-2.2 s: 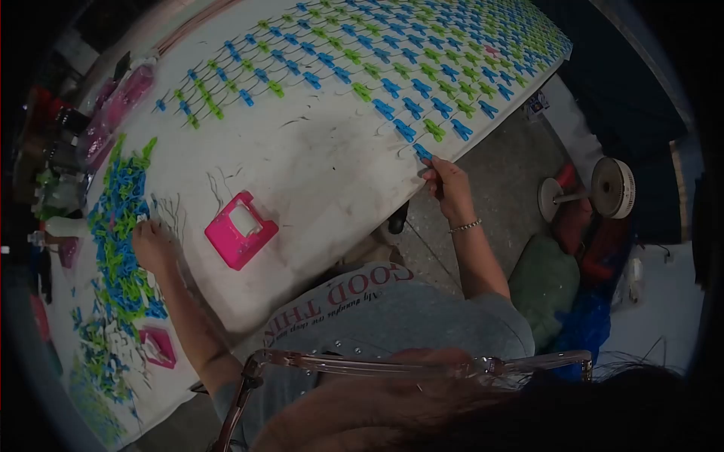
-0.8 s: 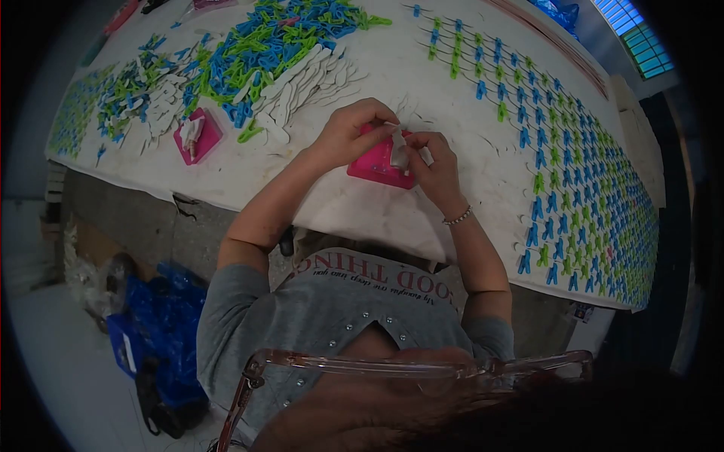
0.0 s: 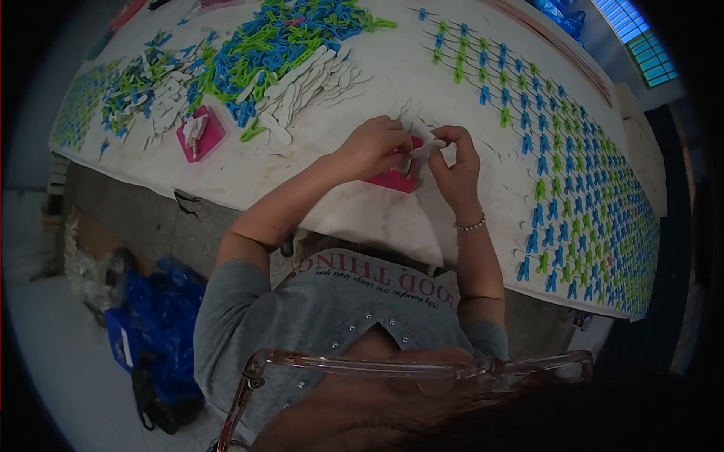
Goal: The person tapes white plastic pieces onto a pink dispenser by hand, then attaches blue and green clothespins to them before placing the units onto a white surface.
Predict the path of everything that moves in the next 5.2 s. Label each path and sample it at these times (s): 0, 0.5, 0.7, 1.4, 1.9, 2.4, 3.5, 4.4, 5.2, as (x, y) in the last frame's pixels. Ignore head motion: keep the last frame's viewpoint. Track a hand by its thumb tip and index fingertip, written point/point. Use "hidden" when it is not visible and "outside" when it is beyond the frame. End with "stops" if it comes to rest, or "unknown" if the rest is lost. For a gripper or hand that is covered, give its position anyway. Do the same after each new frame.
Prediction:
wooden-handled awl: (195, 145) (195, 145) (195, 145) (195, 145) (195, 145) hidden (301, 138) (336, 166) (363, 175)
flat white oblong piece: (423, 148) (413, 144) (403, 150) (423, 158) (434, 155) (391, 128) (402, 147) hidden (396, 146)
left hand: (402, 157)/(403, 150) (402, 149)/(405, 134) (394, 150)/(401, 132) (399, 162)/(403, 149) (397, 158)/(399, 130) (193, 146)/(188, 148) (276, 132)/(278, 119) (337, 171)/(332, 162) (365, 189)/(362, 178)
right hand: (434, 149)/(436, 135) (409, 156)/(413, 135) (409, 158)/(410, 140) (436, 166)/(438, 149) (452, 160)/(459, 139) (414, 128)/(420, 103) (422, 154)/(429, 140) unknown

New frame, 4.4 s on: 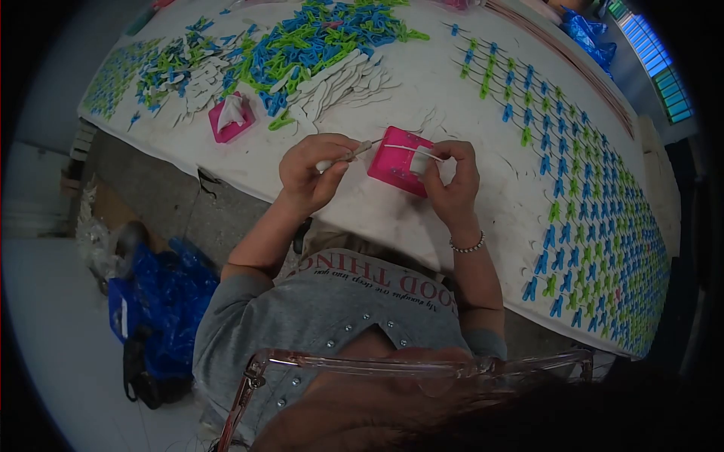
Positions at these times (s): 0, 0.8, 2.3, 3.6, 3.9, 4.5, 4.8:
wooden-handled awl: (348, 155) (373, 168) (368, 164) (360, 168) (371, 168) (215, 125) (225, 124)
left hand: (351, 162)/(346, 152) (376, 183)/(373, 171) (368, 168)/(365, 161) (367, 176)/(362, 166) (373, 182)/(369, 171) (213, 129)/(207, 128) (228, 131)/(225, 126)

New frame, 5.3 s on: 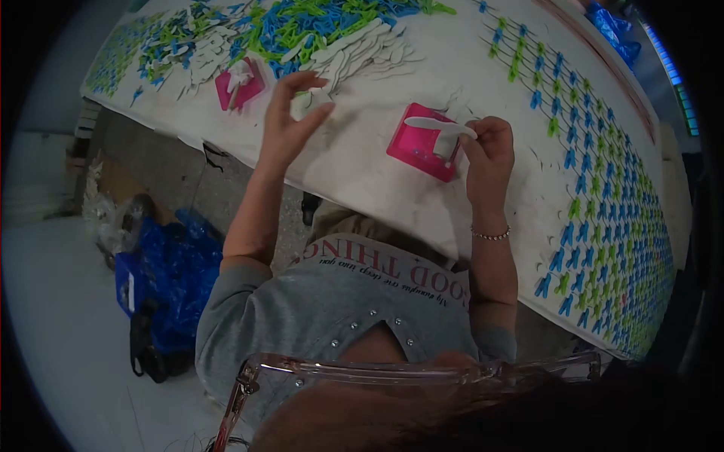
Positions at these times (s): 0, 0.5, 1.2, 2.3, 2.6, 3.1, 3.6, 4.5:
flat white oblong piece: (440, 127) (432, 126) (311, 82) (406, 98) (444, 117) (454, 121) (483, 136) (574, 176)
blue clothespin: hidden hidden hidden (442, 126) (453, 138) (455, 133) (466, 134) (568, 182)
left hand: (326, 104)/(308, 75) (413, 132)/(412, 106) (340, 95)/(333, 78) (388, 105)/(383, 81) (412, 120)/(407, 95) (421, 126)/(416, 102) (425, 124)/(420, 102) (381, 75)/(376, 60)
right hand: (464, 137)/(478, 123) (458, 137)/(474, 123) (367, 20)/(363, 15) (452, 152)/(471, 148) (458, 166)/(478, 161) (460, 161)/(478, 153) (475, 166)/(489, 162) (568, 191)/(568, 198)

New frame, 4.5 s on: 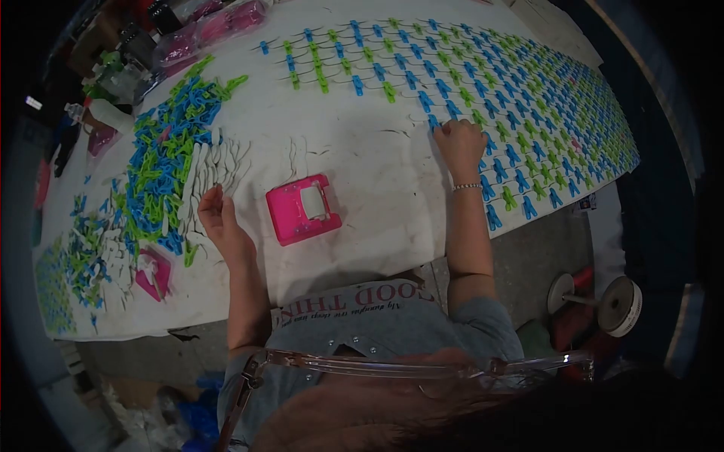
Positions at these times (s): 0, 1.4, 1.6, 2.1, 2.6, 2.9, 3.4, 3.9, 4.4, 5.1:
flat white oblong piece: (430, 120) (407, 132) stops
flat white oblong piece: hidden hidden hidden hidden (212, 172) (263, 179) (291, 195) (288, 204) (315, 197) (295, 190)
left hand: (225, 198)/(213, 190) (298, 163)/(283, 138) (276, 162)/(273, 144) (210, 170)/(205, 165) (193, 162)/(197, 156) (238, 166)/(236, 160) (269, 192)/(270, 185) (270, 211)/(270, 204) (292, 209)/(291, 204) (290, 208)/(283, 192)
right hand: (441, 130)/(447, 135) (362, 169)/(366, 165) (362, 170)/(365, 166) (363, 167)/(365, 165) (319, 171)/(311, 162) (278, 179)/(271, 171) (312, 197)/(305, 187) (312, 202)/(305, 196) (331, 192)/(322, 187) (311, 202)/(301, 181)

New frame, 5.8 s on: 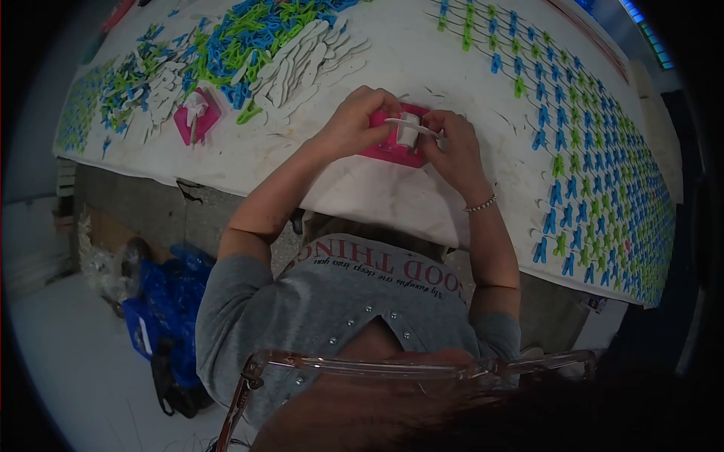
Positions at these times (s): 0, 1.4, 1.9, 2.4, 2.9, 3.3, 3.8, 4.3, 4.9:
flat white oblong piece: (414, 125) (335, 68) (366, 56) (378, 73) (391, 91) (386, 93) (531, 156) (540, 159) (545, 156)
green clothespin: hidden outside (436, 78) (432, 86) (407, 105) (404, 102) (536, 168) (541, 170) hidden
left hand: (388, 127)/(394, 109) (346, 67)/(334, 51) (366, 80)/(357, 61) (377, 97)/(372, 70) (383, 113)/(385, 84) (384, 113)/(388, 82) (372, 83)/(369, 52) (373, 80)/(371, 55) (369, 77)/(366, 52)
right hand: (429, 137)/(430, 119) outside (431, 84)/(441, 72) (437, 100)/(440, 83) (419, 125)/(420, 99) (426, 120)/(433, 102) (537, 180)/(541, 183) (543, 179)/(546, 185) (549, 154)/(553, 152)

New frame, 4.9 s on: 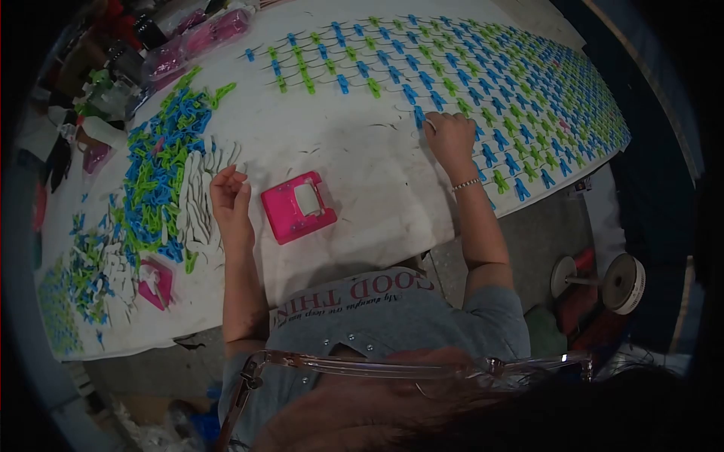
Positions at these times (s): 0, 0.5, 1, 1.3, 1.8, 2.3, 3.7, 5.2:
left hand: (247, 185)/(233, 166) (243, 185)/(230, 167) (231, 204)/(225, 227) (228, 287)/(239, 301) (237, 286)/(242, 302) (248, 296)/(247, 313) (309, 295)/(303, 286) (298, 251)/(290, 234)
right hand: (429, 124)/(432, 118) (429, 121)/(428, 122) (369, 216)/(367, 204) (361, 244)/(361, 238) (359, 254)/(362, 250) (368, 241)/(372, 239) (424, 272)/(425, 267) (305, 294)/(310, 292)

